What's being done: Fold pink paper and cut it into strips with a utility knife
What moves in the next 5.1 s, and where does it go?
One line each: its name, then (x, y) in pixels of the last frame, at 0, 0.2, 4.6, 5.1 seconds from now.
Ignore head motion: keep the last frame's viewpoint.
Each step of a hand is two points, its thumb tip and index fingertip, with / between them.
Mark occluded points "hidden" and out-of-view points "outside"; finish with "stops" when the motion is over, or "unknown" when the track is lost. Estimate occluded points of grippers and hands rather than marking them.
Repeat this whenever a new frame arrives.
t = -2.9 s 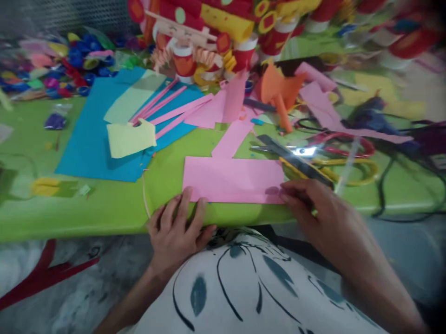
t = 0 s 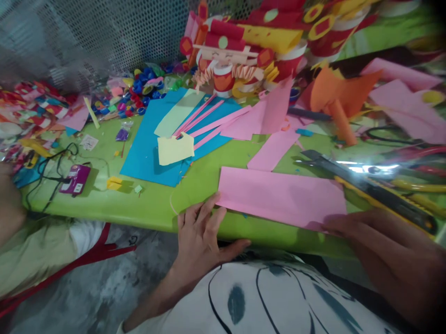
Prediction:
left hand: (245, 234)/(225, 209) (244, 234)/(228, 209) (229, 223)/(228, 204) (227, 227)/(229, 220)

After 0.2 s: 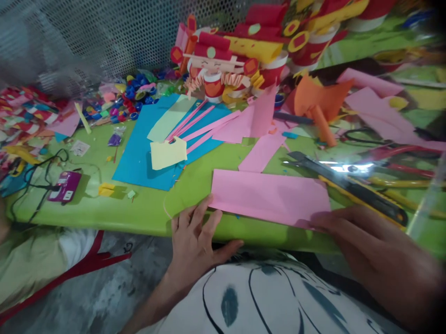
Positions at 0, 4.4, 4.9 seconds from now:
left hand: (237, 234)/(220, 211) (222, 224)/(221, 206) (220, 228)/(222, 222)

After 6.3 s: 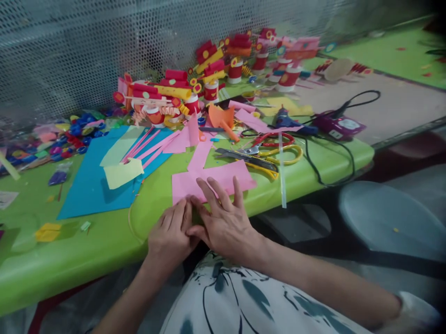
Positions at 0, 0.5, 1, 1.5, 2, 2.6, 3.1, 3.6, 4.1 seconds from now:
pink rectangular paper sheet: (215, 181) (210, 184) (211, 184) (214, 185) (215, 184) (215, 173) (215, 172) (212, 184) (213, 186)
left hand: (192, 221)/(194, 198) (208, 222)/(191, 199) (207, 224)/(191, 200) (207, 225)/(189, 205) (131, 218)/(130, 202) (175, 182)/(166, 163) (141, 200)/(142, 192) (172, 209)/(171, 200) (177, 220)/(180, 210)
right hand: (185, 230)/(193, 198) (223, 216)/(223, 191) (249, 210)/(249, 186) (245, 202)/(235, 196) (248, 199)/(235, 195) (246, 172)/(241, 170) (247, 172)/(241, 172) (247, 193)/(235, 195) (273, 198)/(270, 199)

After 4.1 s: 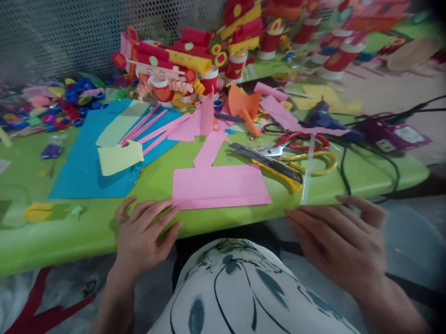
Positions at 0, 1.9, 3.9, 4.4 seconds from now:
left hand: (176, 218)/(180, 209) (172, 209)/(172, 213) (174, 211)/(185, 211) (190, 214)/(191, 195)
right hand: (292, 214)/(290, 216) (263, 196)/(256, 190) (257, 186)/(263, 181) (256, 183)/(253, 183)

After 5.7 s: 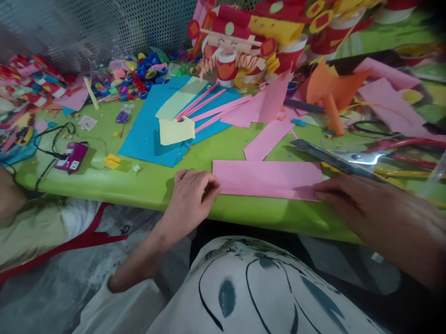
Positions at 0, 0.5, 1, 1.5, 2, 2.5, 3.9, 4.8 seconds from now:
left hand: (215, 187)/(217, 189) (215, 187)/(212, 183) (213, 190)/(222, 190) (233, 205)/(247, 188) (278, 233)/(283, 195) (266, 230)/(283, 197) (263, 222)/(254, 185) (240, 219)/(225, 178)

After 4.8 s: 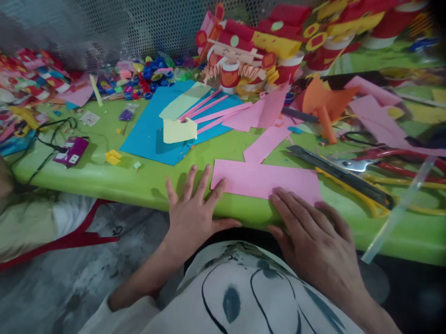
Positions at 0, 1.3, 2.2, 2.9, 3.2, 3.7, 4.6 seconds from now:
pink rectangular paper sheet: (265, 181) (265, 190) (263, 190) (267, 190) (274, 184) (271, 184) (270, 187)
left hand: (237, 220)/(225, 179) (217, 196)/(217, 200) (217, 194)/(210, 197) (216, 191)/(210, 198) (222, 199)/(215, 194) (221, 179)/(219, 183) (217, 185)/(216, 191)
right hand: (272, 222)/(274, 194) (323, 225)/(290, 206) (299, 198)/(296, 197) (309, 203)/(307, 199) (315, 205)/(316, 198) (313, 200)/(311, 199) (323, 206)/(314, 205)

